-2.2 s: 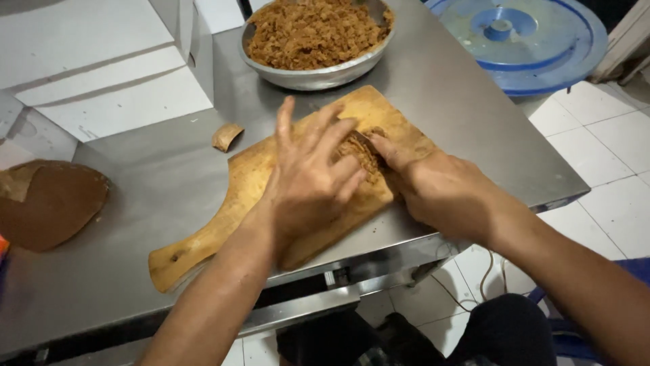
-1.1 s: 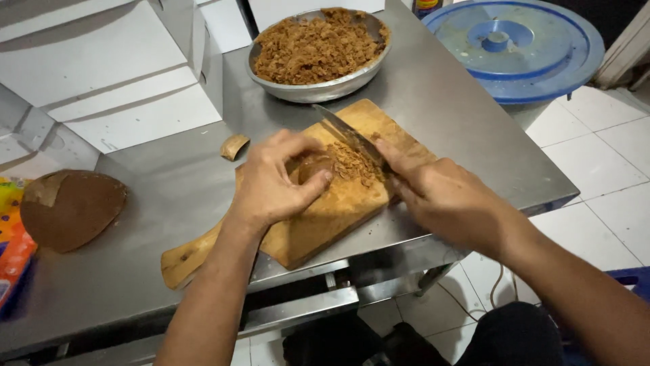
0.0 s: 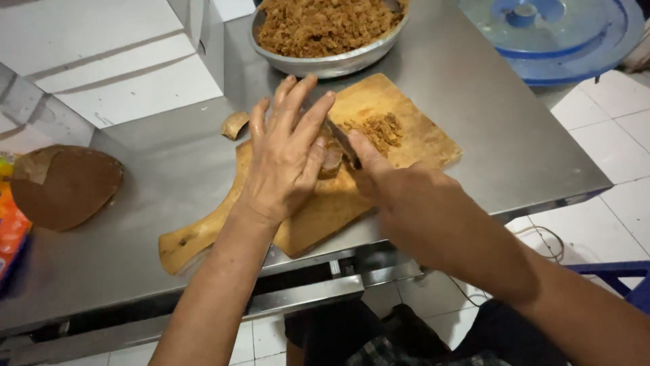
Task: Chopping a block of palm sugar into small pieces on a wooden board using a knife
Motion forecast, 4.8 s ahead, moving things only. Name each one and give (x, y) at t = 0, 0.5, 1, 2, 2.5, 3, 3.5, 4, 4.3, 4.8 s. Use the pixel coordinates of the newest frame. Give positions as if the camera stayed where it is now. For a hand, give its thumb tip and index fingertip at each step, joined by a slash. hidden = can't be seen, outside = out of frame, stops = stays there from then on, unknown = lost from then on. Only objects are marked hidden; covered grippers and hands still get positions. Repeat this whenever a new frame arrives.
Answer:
black-handled kitchen knife: (344, 144) (342, 143) (341, 142) (359, 142) (355, 153) (350, 152) (343, 156) (350, 151) (350, 145) (344, 151)
small brown palm sugar chunk: (328, 158) (330, 155) (331, 154) (320, 163) (319, 164) (314, 155) (297, 145) (296, 141) (308, 151) (308, 149)
left hand: (320, 137)/(330, 95) (321, 140)/(327, 95) (321, 141)/(333, 100) (341, 157)/(345, 138) (340, 156)/(343, 154) (323, 161)/(320, 152) (308, 149)/(309, 135) (314, 124)/(311, 131) (292, 121)/(290, 128) (300, 120)/(297, 128)
right hand: (395, 206)/(354, 134) (385, 205)/(365, 181) (381, 211)/(353, 140) (409, 187)/(371, 149) (403, 195)/(364, 149) (399, 198)/(360, 151) (398, 208)/(356, 153) (406, 207)/(359, 143) (403, 205)/(365, 141) (395, 198)/(356, 146)

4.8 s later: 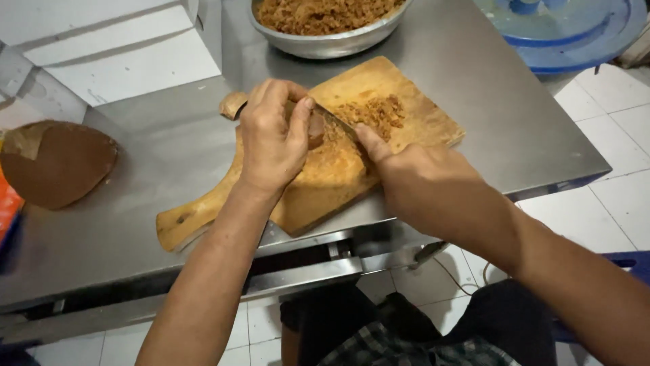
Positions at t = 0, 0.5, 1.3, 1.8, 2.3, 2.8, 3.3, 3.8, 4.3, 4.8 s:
black-handled kitchen knife: (348, 130) (353, 122) (366, 111) (359, 125) (355, 129) (357, 126) (351, 130) (359, 126) (366, 111) (362, 115)
small brown palm sugar chunk: (312, 127) (306, 122) hidden hidden (323, 132) (313, 128) (321, 137) stops
left hand: (304, 96)/(302, 106) (325, 114)/(323, 108) (340, 134)/(344, 119) (344, 127)/(332, 127) (341, 131)/(333, 120) (331, 126)/(327, 114) (340, 134)/(339, 130) (339, 135)/(339, 125) (338, 135)/(343, 112) (338, 131)/(342, 121)
right hand: (399, 178)/(360, 125) (402, 170)/(366, 120) (410, 152)/(379, 109) (380, 154)/(373, 117) (397, 170)/(370, 117) (392, 164)/(375, 119) (390, 179)/(359, 124) (399, 170)/(374, 118) (389, 148)/(384, 105) (387, 155)/(381, 111)

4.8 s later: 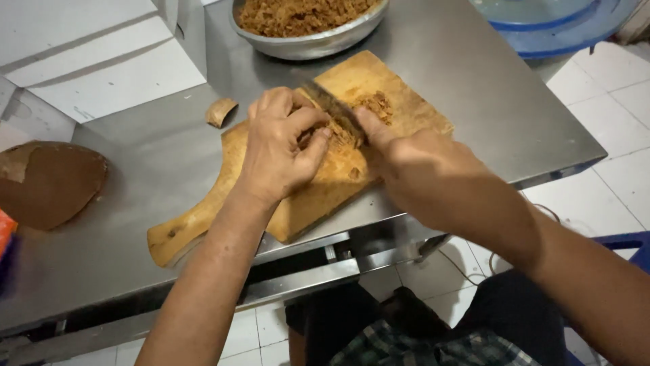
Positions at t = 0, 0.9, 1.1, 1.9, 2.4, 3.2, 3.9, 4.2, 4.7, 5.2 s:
black-handled kitchen knife: (345, 116) (343, 130) (354, 114) (359, 103) (381, 86) (394, 85) (389, 93) (386, 92) (386, 91) (386, 99)
small brown palm sugar chunk: (304, 138) (302, 133) (299, 134) (300, 134) (303, 133) (305, 134) (303, 137) (302, 136) (295, 130) (288, 124)
left hand: (323, 133)/(326, 123) (321, 128)/(319, 116) (318, 129)/(316, 118) (321, 129)/(317, 119) (321, 128)/(318, 118) (322, 130)/(319, 121) (325, 126)/(320, 122) (335, 133)/(319, 122) (346, 141)/(317, 89) (315, 107)/(296, 90)
right hand: (372, 156)/(365, 110) (399, 182)/(357, 126) (380, 142)/(361, 100) (390, 131)/(368, 107) (419, 127)/(402, 100) (430, 120)/(415, 90) (423, 129)/(412, 91) (421, 126)/(403, 93) (418, 129)/(406, 88) (423, 139)/(406, 96)

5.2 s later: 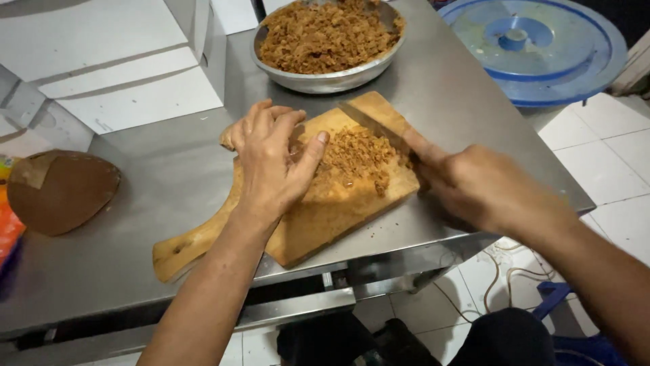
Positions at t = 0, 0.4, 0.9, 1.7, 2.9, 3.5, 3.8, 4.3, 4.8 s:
black-handled kitchen knife: (388, 134) (366, 89) (357, 37) (385, 74) (400, 81) (430, 58) (372, 9) (341, 39) (362, 51)
small brown palm sugar chunk: (296, 149) (308, 169) stops
left hand: (322, 137)/(306, 119) (268, 84)/(268, 88) (299, 72)/(295, 62) (324, 93)/(294, 94) (322, 91)/(298, 88) (321, 90)/(306, 73) (324, 90)/(326, 34) (336, 100)/(358, 42) (332, 91)/(350, 33)
right hand: (421, 173)/(407, 133) (415, 130)/(390, 92) (385, 83)/(376, 42) (428, 126)/(413, 91) (432, 96)/(446, 117) (471, 86)/(475, 110) (407, 52)/(406, 64) (378, 71)/(381, 82) (380, 64)/(381, 82)

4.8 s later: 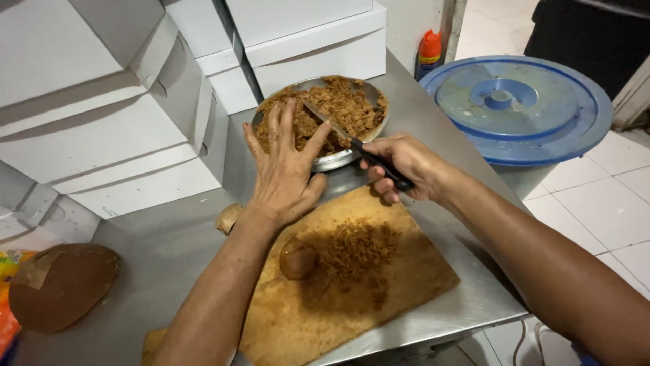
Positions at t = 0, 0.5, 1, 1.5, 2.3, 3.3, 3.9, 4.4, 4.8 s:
black-handled kitchen knife: (345, 137) (346, 132) (333, 125) (337, 127) (343, 127) (376, 131) (362, 122) (369, 106) (370, 224)
left hand: (319, 175)/(331, 125) (328, 181)/(340, 140) (334, 189)/(340, 146) (328, 187)/(341, 143) (335, 176)/(341, 149) (319, 161)/(311, 157) (303, 152)/(297, 163) (284, 131)/(284, 129) (295, 236)/(288, 213)
right hand: (363, 148)/(366, 164) (373, 143)/(368, 157) (352, 156)/(357, 158) (357, 152)/(362, 156) (355, 154)/(363, 155) (404, 154)/(411, 168) (383, 156)/(394, 152) (395, 151)/(410, 165) (412, 278)/(399, 275)

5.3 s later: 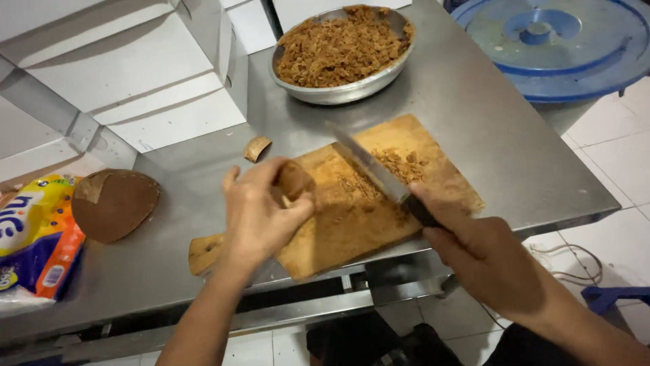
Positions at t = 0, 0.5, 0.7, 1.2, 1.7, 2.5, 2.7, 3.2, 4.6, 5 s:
black-handled kitchen knife: (389, 184) (358, 202) (363, 195) (347, 207) (367, 195) (349, 182) (344, 181) (339, 181) (333, 186) (320, 180)
small brown palm sugar chunk: (292, 182) (290, 188) (285, 183) (279, 176) (318, 196) (324, 199) (326, 199) (323, 201) (329, 202) (329, 203)
left hand: (305, 198)/(296, 164) (296, 213)/(295, 174) (289, 207)/(277, 159) (287, 195)/(263, 156) (313, 216)/(318, 168) (335, 178)/(324, 188) (333, 181)/(325, 185) (333, 181)/(322, 190) (331, 183)/(319, 201) (331, 184)/(319, 203)
right hand: (432, 235)/(413, 188) (404, 242)/(378, 201) (402, 231)/(383, 193) (409, 253)/(372, 206) (410, 227)/(385, 203) (416, 253)/(365, 179) (416, 251)/(363, 182) (408, 249)/(352, 179) (404, 255)/(355, 186) (394, 236)/(342, 183)

